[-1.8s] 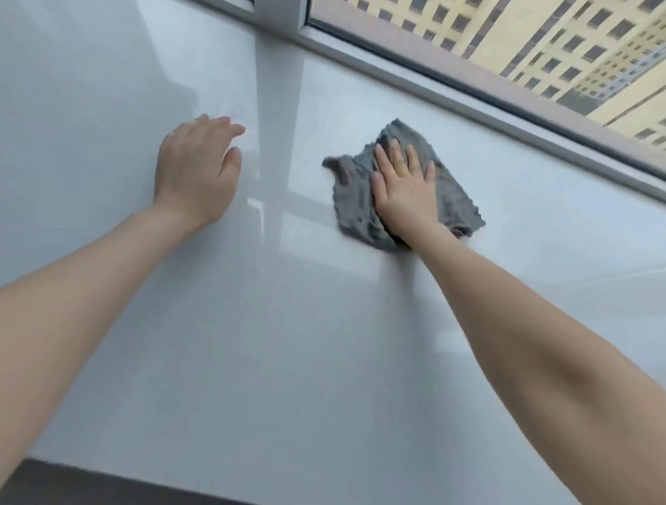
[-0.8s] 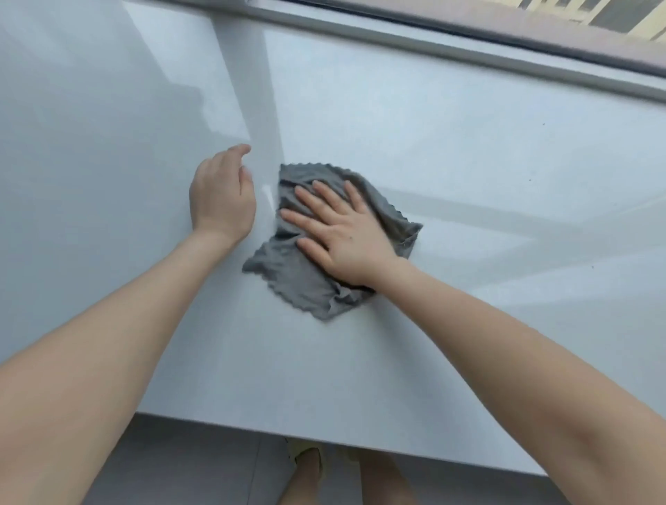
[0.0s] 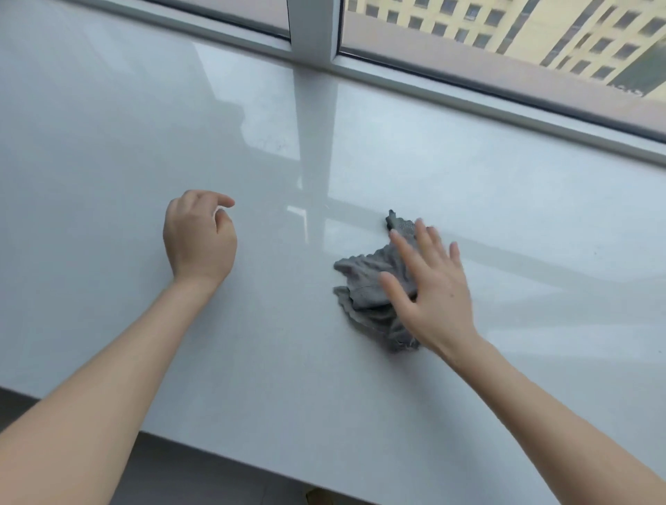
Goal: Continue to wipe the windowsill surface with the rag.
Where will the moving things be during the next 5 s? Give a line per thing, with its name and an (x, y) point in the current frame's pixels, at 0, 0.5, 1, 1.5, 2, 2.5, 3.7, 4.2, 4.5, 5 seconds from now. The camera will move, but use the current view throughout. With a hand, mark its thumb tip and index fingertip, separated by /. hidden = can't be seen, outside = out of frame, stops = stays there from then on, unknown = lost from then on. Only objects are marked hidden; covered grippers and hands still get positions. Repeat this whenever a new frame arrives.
gray cleaning rag: (380, 286) (292, 146) (515, 256) (447, 315) (517, 256) (537, 212) (665, 189) outside (550, 283) (610, 246)
left hand: (212, 213)/(226, 203) (213, 167)/(228, 158) (324, 191)/(337, 184) (378, 203)/(380, 194) (432, 206)/(435, 194) (483, 179)/(488, 166) (473, 187)/(477, 169) (476, 184)/(478, 168) (486, 184)/(485, 158) (493, 231)/(504, 189)
right hand: (380, 273)/(387, 233) (260, 146)/(269, 120) (494, 254)/(498, 230) (444, 341)/(429, 307) (505, 275)/(489, 251) (527, 226)/(519, 201) (660, 187)/(652, 171) outside (538, 308)/(525, 278) (600, 261)/(584, 237)

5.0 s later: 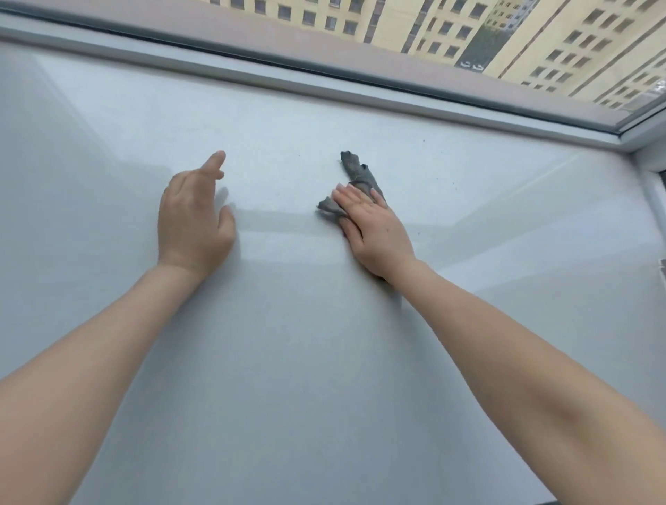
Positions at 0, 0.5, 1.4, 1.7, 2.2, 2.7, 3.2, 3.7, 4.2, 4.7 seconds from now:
gray cleaning rag: (356, 198) (358, 213) (358, 223) (355, 217) (313, 299) (251, 316) (491, 404) (409, 229) (341, 190) (449, 172)
left hand: (221, 206)/(217, 156) (216, 215)/(219, 179) (217, 215)/(218, 186) (218, 216)/(218, 187) (214, 218)/(218, 187) (162, 272)/(173, 227) (242, 294)/(246, 260) (273, 236)/(276, 205) (271, 190)/(271, 162) (312, 169)/(310, 147)
right hand: (345, 215)/(340, 194) (344, 234)/(339, 214) (358, 197)/(357, 205) (358, 191)/(359, 201) (310, 301)/(314, 310) (218, 351)/(231, 317) (451, 414)/(454, 382) (396, 246)/(381, 226) (320, 210)/(303, 191) (436, 192)/(425, 156)

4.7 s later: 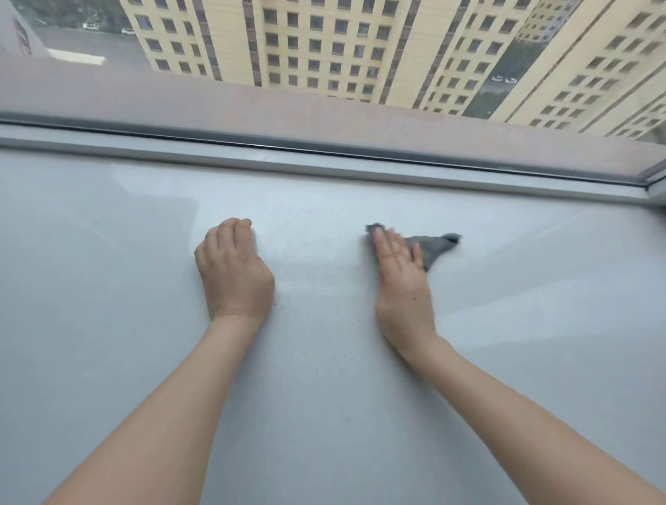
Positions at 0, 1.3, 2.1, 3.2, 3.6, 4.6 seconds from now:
gray cleaning rag: (413, 250) (554, 332) (392, 345) (548, 272) (437, 291) (538, 222)
left hand: (242, 256)/(245, 229) (243, 257)/(245, 235) (239, 265)/(247, 240) (245, 249)/(249, 218) (287, 220)/(288, 194) (433, 236)/(431, 222)
right hand: (394, 275)/(384, 231) (549, 291)/(501, 277) (369, 360)/(356, 327) (557, 279)/(551, 253) (501, 261)/(493, 242) (521, 231)/(520, 210)

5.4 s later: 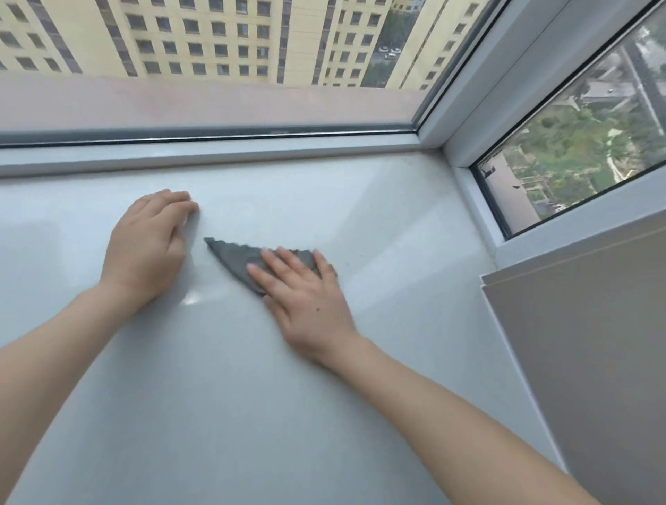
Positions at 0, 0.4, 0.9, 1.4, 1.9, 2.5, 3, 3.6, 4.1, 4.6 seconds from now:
gray cleaning rag: (273, 269) (294, 325) (348, 388) (502, 456) (397, 372) (465, 420) (525, 497) (538, 496) (509, 387) (463, 249)
left hand: (177, 223)/(191, 207) (127, 280)/(163, 261) (142, 342)/(180, 320) (209, 367)/(237, 347) (230, 333)/(255, 312) (183, 337)/(210, 314) (249, 360)/(272, 340) (279, 325)/(291, 303) (261, 244)/(266, 223) (286, 214)/(284, 199)
right hand: (270, 292)/(256, 267) (268, 339)/(270, 306) (339, 425)/(340, 380) (499, 486)/(505, 441) (390, 385)/(385, 350) (457, 444)/(463, 401) (549, 502)/(518, 468) outside/(521, 466) (475, 392)/(485, 355) (475, 250)/(482, 230)

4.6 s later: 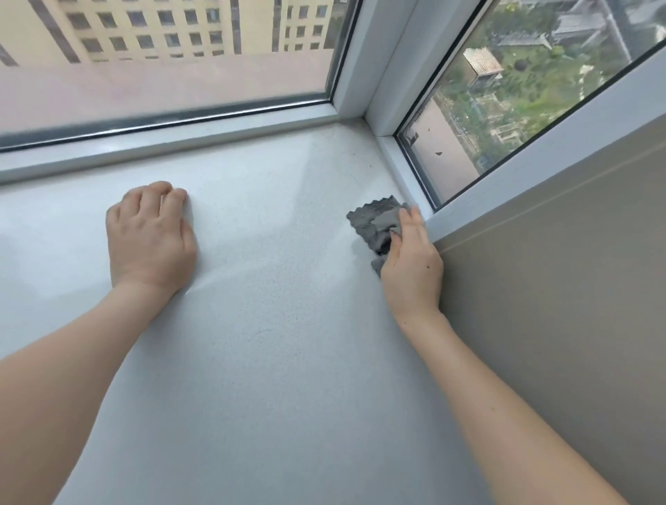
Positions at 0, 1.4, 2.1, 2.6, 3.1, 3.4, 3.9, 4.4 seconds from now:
gray cleaning rag: (385, 231) (321, 181) (308, 186) (354, 165) (344, 175) (355, 172) (378, 223) (364, 186)
right hand: (395, 232)/(403, 207) (294, 173)/(277, 150) (313, 167)/(302, 136) (363, 150)/(359, 119) (346, 161)/(344, 142) (341, 139)/(341, 124) (391, 217)/(398, 181) (375, 182)/(375, 147)

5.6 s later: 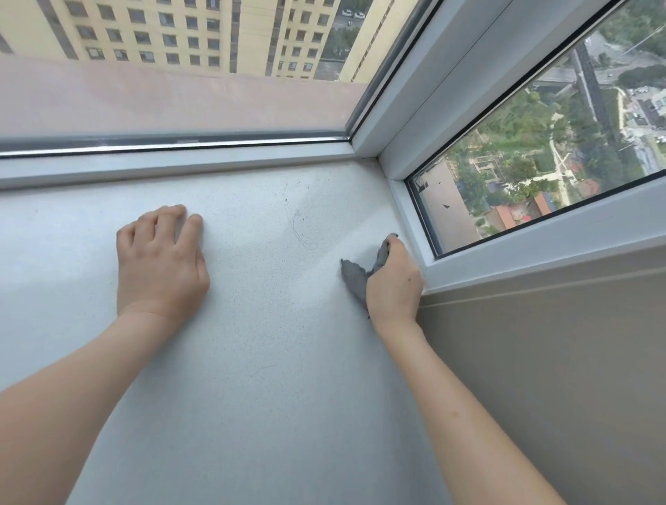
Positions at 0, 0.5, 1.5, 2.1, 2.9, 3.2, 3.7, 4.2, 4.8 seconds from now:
gray cleaning rag: (370, 275) (346, 181) (342, 228) (259, 376) (350, 254) (286, 372) (347, 234) (311, 224) (371, 205)
left hand: (189, 249)/(188, 227) (188, 250)/(189, 227) (162, 242)/(173, 217) (33, 266)/(46, 237) outside (33, 317)/(51, 294) (53, 300)/(66, 281) (68, 243)/(78, 228) (43, 277)/(59, 253)
right hand: (382, 259)/(380, 245) (337, 185)/(349, 155) (360, 215)/(359, 191) (241, 353)/(209, 360) (327, 275)/(312, 231) (318, 364)/(277, 351) (324, 248)/(337, 215) (298, 240)/(296, 209) (372, 227)/(370, 203)

